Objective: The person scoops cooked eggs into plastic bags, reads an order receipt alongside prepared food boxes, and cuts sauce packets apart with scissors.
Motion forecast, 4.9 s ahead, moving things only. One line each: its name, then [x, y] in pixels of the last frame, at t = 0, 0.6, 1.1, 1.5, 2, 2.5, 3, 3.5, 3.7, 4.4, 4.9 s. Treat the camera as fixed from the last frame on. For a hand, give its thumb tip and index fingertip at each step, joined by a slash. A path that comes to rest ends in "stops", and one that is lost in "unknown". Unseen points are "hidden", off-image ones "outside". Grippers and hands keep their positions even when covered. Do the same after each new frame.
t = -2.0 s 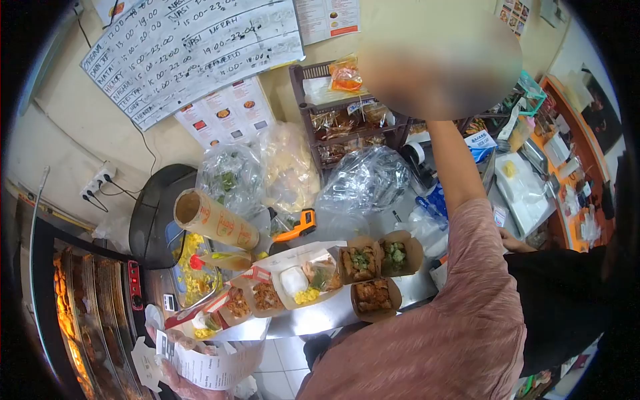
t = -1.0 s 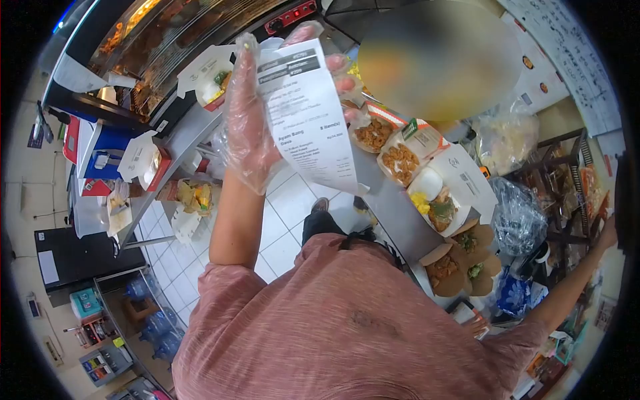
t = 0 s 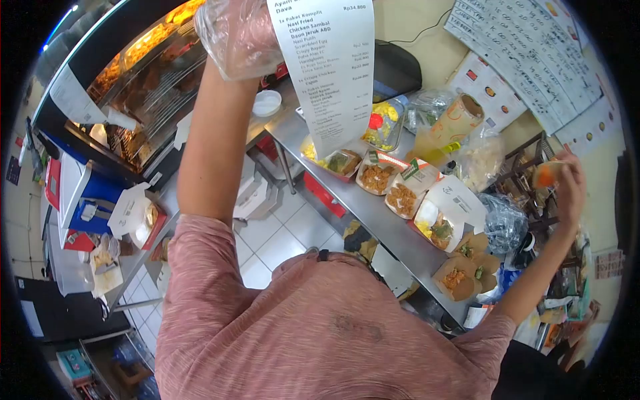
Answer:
long white order receipt: [332, 65] [334, 31] [323, 47] [317, 60] [212, 104] [140, 156] [102, 195] [173, 162] [265, 138] [394, 200] [445, 206]
single orange sauce packet: [546, 175] [384, 176] [374, 183] [370, 185] [298, 159] [251, 144] [223, 136] stops
joined pair of orange sauce packets: hidden hidden hidden hidden hidden hidden hidden [495, 223] [495, 223] [484, 233] [496, 228]
right hand: [565, 166]/[561, 162] [388, 143]/[387, 142] [372, 151]/[371, 148] [365, 150]/[363, 146] unknown

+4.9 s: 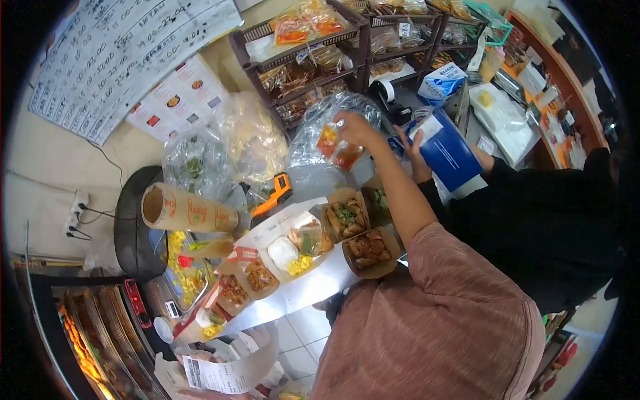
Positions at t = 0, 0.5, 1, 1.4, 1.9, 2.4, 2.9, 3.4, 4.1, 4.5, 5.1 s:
long white order receipt: [228, 372] [206, 311] [206, 362] outside outside outside outside [211, 358] [184, 362] [193, 370] [208, 363]
small brown sauce packet: hidden hidden hidden hidden outside [233, 386] [301, 247] [290, 237] stops
left hand: [191, 341]/[161, 348] [219, 137]/[230, 142] [175, 379]/[178, 343] outside outside outside outside [158, 362]/[174, 324] [75, 335]/[86, 302] [73, 350]/[83, 318] [79, 333]/[91, 299]
right hand: [340, 125]/[336, 116] [391, 69]/[394, 65] [210, 198]/[203, 197] [171, 200]/[160, 197] outside [227, 399]/[226, 396] [290, 258]/[291, 253] [282, 258]/[276, 236] [261, 371]/[250, 358] [265, 368]/[260, 358] [274, 364]/[271, 357]

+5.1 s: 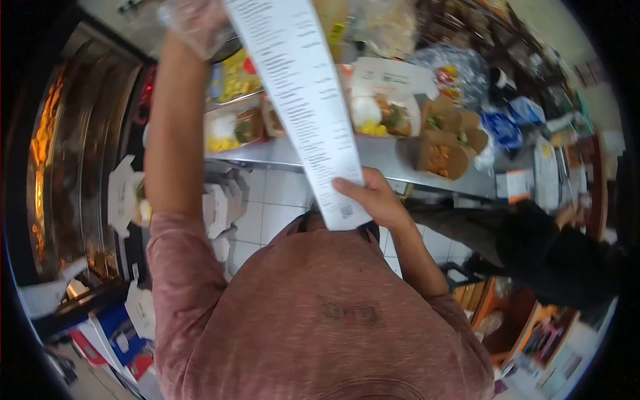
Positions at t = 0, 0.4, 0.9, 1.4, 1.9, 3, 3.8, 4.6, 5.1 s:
long white order receipt: [305, 100] [271, 87] [180, 237] [183, 277] [178, 300] [330, 125] [507, 110] [498, 98] [498, 98]
joined pair of orange sauce packets: [448, 84] [448, 84] [448, 84] [448, 84] [448, 84] [448, 84] [458, 89] [349, 19] [356, 73]
left hand: outside outside [83, 261]/[92, 199] [123, 301]/[123, 258] [144, 326]/[140, 289] [267, 27]/[356, 29] [477, 83]/[476, 76] outside [388, 35]/[373, 37]
right hand: [334, 184]/[326, 179] [328, 193]/[319, 186] [295, 221]/[292, 212] [242, 130]/[243, 126] [248, 121]/[249, 115] [338, 183]/[335, 160] [517, 107]/[516, 99] [440, 58]/[436, 50] [440, 78]/[434, 67]

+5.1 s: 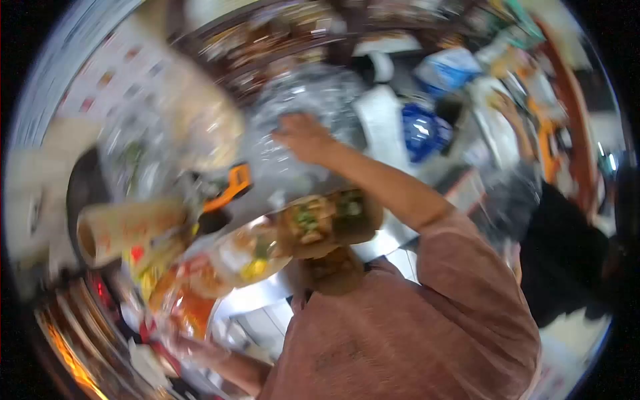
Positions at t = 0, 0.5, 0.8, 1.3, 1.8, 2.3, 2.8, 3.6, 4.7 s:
long white order receipt: [383, 130] [383, 130] [379, 146] [387, 131] [359, 143] [379, 159] stops
joined pair of orange sauce packets: [185, 298] [198, 267] [214, 275] [224, 259] [226, 272] [224, 272] [244, 254] [311, 332] [255, 394]
left hand: [160, 328]/[158, 300] [201, 288]/[195, 255] [252, 247]/[233, 215] [263, 261]/[229, 234] [243, 310]/[213, 292] [204, 300]/[211, 283] [229, 293]/[222, 275] [264, 364]/[232, 357] outside
right hand: [289, 147]/[273, 138] [396, 114]/[395, 101] [396, 143]/[409, 133] [406, 148]/[407, 139] [371, 161]/[375, 147] [387, 152]/[391, 133] [404, 156]/[402, 147] [295, 368]/[286, 362] outside

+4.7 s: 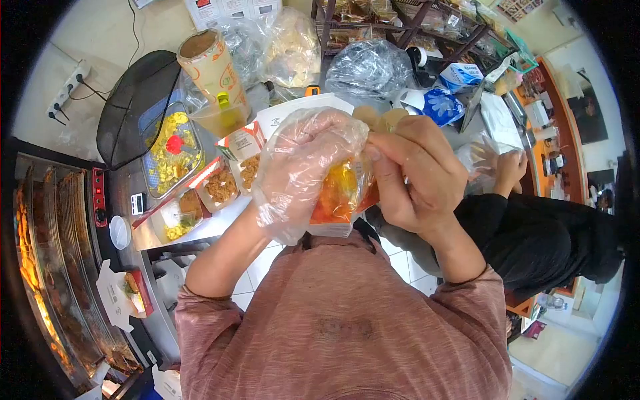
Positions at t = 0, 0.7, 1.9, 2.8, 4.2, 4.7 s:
joined pair of orange sauce packets: [342, 190] [405, 267] [444, 365] [399, 272] [341, 177] [346, 176]
left hand: [347, 137]/[356, 140] [413, 246]/[411, 244] [449, 352]/[447, 349] [393, 275]/[400, 266] [338, 189]/[340, 177] [347, 189]/[346, 175]
right hand: [377, 147]/[378, 138] [421, 261]/[422, 265] [457, 363]/[459, 362] [414, 252]/[411, 248] [445, 202]/[439, 199] [477, 169]/[483, 159]

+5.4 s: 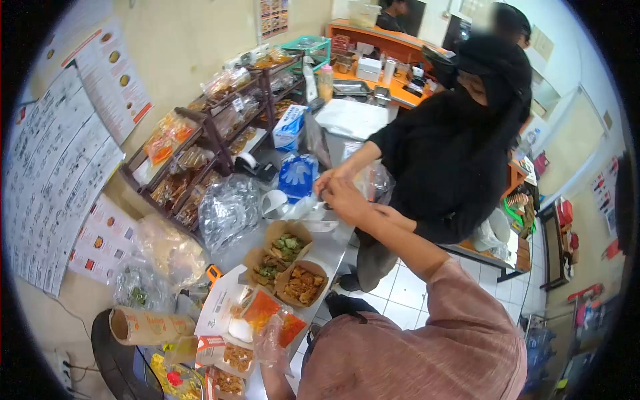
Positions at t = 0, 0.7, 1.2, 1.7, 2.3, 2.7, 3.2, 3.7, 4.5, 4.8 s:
joined pair of orange sauce packets: [274, 319] [273, 297] [275, 300] [276, 316] [278, 324] [241, 321] [126, 358] [189, 376] [176, 341] [193, 327]
black-handled scissors: [320, 200] [311, 208] [345, 188] [512, 289] [551, 300] [520, 296] [530, 305] [520, 213] [385, 161] [619, 182]
left hand: [276, 322]/[274, 313] [273, 303]/[274, 295] [272, 301]/[273, 292] [271, 317]/[270, 305] [277, 327]/[271, 315] [237, 325]/[237, 307] [138, 351]/[119, 298] [159, 360]/[134, 304] [200, 376]/[175, 339] [245, 303]/[225, 259]
right hand: [333, 202]/[328, 196] [326, 205]/[322, 197] [335, 201]/[330, 203] [516, 320]/[487, 183] [516, 291]/[463, 175] [490, 280]/[414, 198] [495, 265]/[391, 198] [528, 276]/[457, 215] [541, 259]/[467, 192] unknown

